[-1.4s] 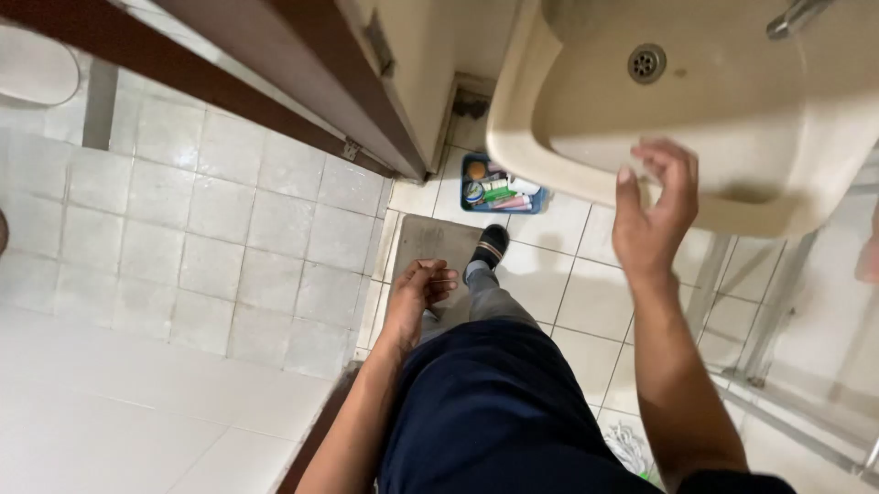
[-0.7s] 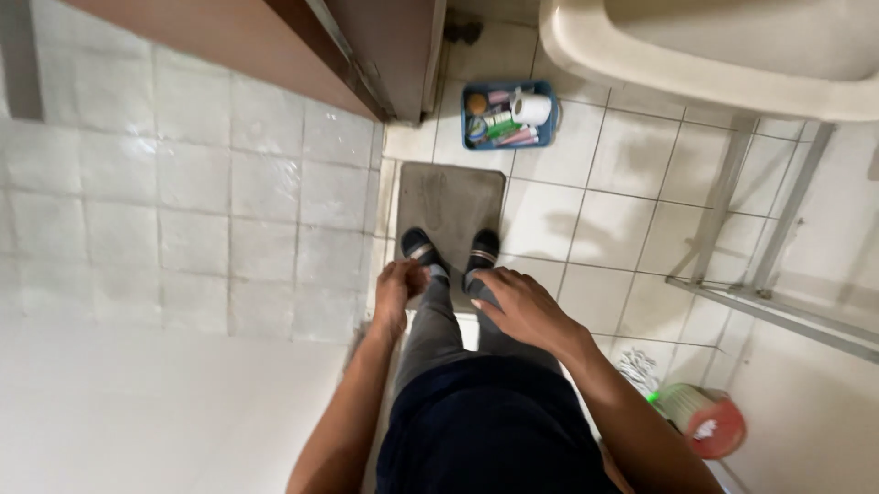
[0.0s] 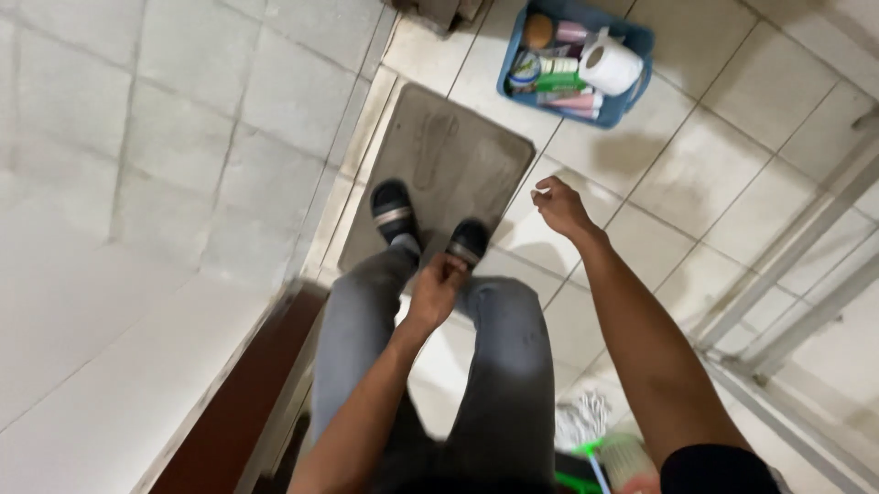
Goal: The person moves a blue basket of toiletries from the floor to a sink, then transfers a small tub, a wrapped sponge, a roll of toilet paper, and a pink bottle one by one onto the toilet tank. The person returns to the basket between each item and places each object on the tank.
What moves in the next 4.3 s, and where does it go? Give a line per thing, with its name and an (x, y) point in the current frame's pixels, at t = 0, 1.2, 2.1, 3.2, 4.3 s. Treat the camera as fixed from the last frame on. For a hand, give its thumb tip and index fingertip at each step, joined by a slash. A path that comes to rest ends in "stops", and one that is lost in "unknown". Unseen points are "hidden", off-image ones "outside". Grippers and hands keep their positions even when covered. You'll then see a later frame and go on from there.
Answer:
blue plastic basket: (574, 63) (590, 143) outside hidden hidden
left hand: (459, 270)/(459, 268) (452, 248)/(458, 251) (457, 396)/(439, 329) outside outside
right hand: (530, 199)/(535, 194) (557, 194)/(555, 188) (565, 481)/(561, 434) outside outside

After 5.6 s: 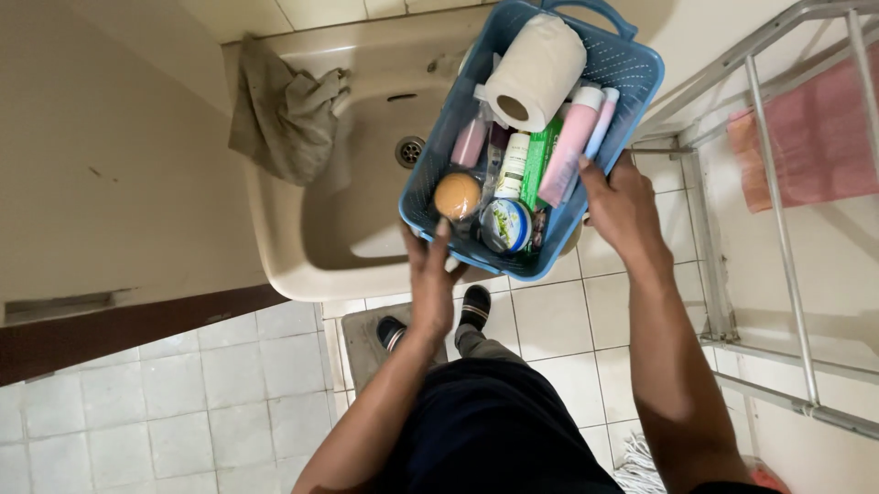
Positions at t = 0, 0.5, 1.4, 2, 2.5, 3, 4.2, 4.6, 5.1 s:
blue plastic basket: (530, 140) (571, 149) (508, 169) (489, 205) (490, 190) (512, 174) (516, 141) stops
left hand: (448, 227)/(412, 207) (524, 264)/(486, 233) (402, 242)/(396, 211) (367, 214)/(377, 193) (380, 168)/(389, 158) (412, 165)/(411, 150) (448, 242)/(434, 234) (447, 252)/(435, 245) (436, 244)/(428, 239)
right hand: (584, 160)/(587, 173) (651, 148)/(638, 140) (556, 222)/(581, 202) (602, 217)/(625, 200) (595, 225)/(591, 207) (606, 202)/(599, 190) (582, 87)/(586, 67) (494, 102)/(486, 84) (438, 159)/(425, 136)

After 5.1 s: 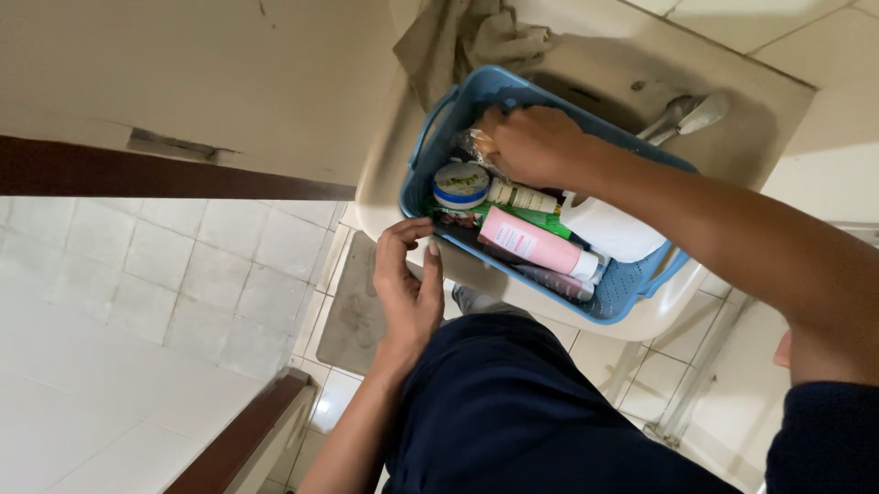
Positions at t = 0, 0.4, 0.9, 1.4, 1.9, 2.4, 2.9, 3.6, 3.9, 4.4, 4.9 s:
small round tub with blue lid: (461, 185) (461, 185) (461, 185) (461, 185) (471, 165) (526, 150) (517, 205) (454, 264) (430, 287) (214, 394) (17, 426)
left hand: (432, 243)/(429, 234) (432, 244)/(431, 236) (425, 240)/(423, 230) (433, 241)/(431, 229) (430, 247)/(428, 235) (438, 240)/(436, 228) (487, 206)/(501, 186) (449, 275)/(433, 243) (408, 301)/(388, 269) (188, 412)/(176, 384) outside
right hand: (498, 158)/(502, 127) (497, 164)/(504, 121) (573, 199)/(569, 195) (551, 187)/(547, 162) (480, 193)/(474, 151) (535, 161)/(527, 142) (555, 247)/(523, 209) (588, 223)/(570, 192) (499, 282)/(467, 246) (184, 451)/(160, 386) (5, 452)/(29, 421)

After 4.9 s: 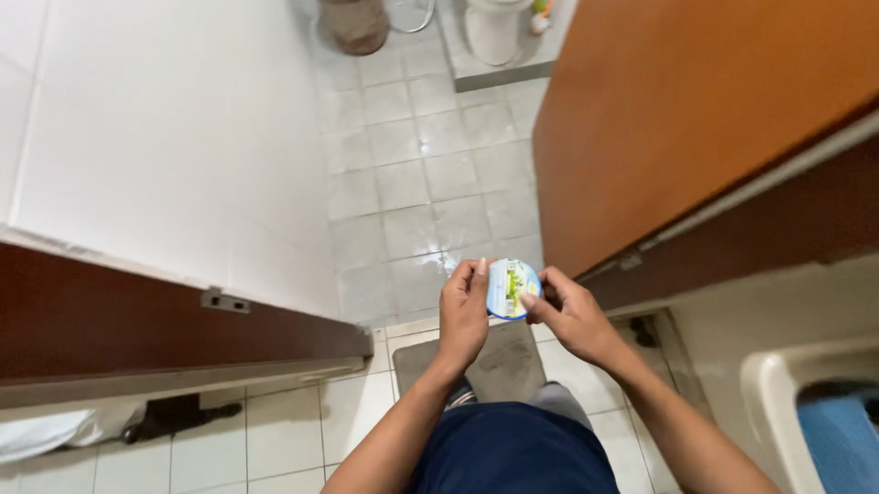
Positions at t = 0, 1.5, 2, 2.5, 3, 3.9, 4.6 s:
small round tub with blue lid: (512, 288) outside outside outside outside outside outside
left hand: (488, 269)/(495, 276) outside outside outside outside outside outside
right hand: (522, 305)/(527, 300) outside outside outside outside outside outside

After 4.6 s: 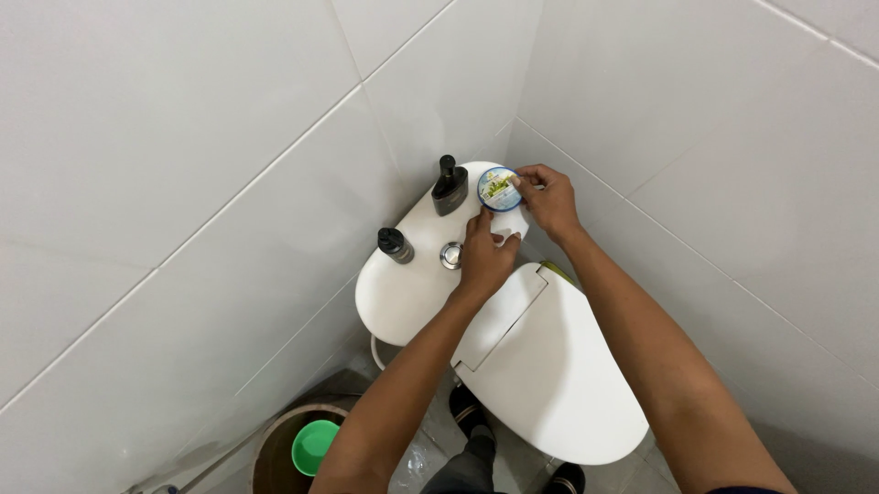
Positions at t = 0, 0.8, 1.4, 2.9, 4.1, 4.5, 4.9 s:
small round tub with blue lid: (500, 189) (501, 161) (485, 167) (479, 164) hidden hidden hidden
wide flat black bottle: (449, 189) (442, 168) (435, 189) (435, 189) hidden hidden hidden
left hand: (518, 237)/(488, 202) (405, 255)/(370, 240) (418, 240)/(389, 211) (455, 323)/(435, 293) outside/(545, 477) outside outside
right hand: (515, 180)/(515, 177) (432, 187)/(442, 155) (472, 195)/(459, 139) (516, 234)/(542, 180) outside outside outside

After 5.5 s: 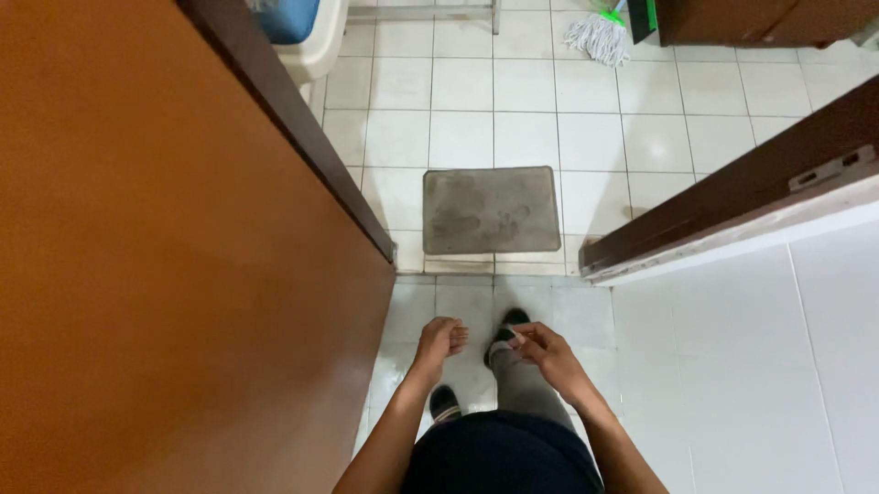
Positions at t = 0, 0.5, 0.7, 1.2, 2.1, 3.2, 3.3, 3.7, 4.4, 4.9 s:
round orange sponge in clear wrap: hidden outside outside outside outside (344, 57) (342, 56) (343, 62) (374, 19) (393, 34)
left hand: (453, 319)/(459, 323) (506, 197)/(509, 203) (516, 158)/(515, 163) (505, 89)/(505, 92) (443, 50)/(443, 49) (377, 36)/(375, 36) (378, 43)/(376, 43) (383, 46)/(382, 46) outside/(366, 15) (380, 2)/(375, 14)
right hand: (520, 338)/(512, 331) (587, 190)/(581, 194) (595, 128)/(587, 132) (534, 31)/(529, 40) outside (348, 41)/(334, 42) (346, 43)/(336, 43) (344, 49)/(337, 49) outside outside

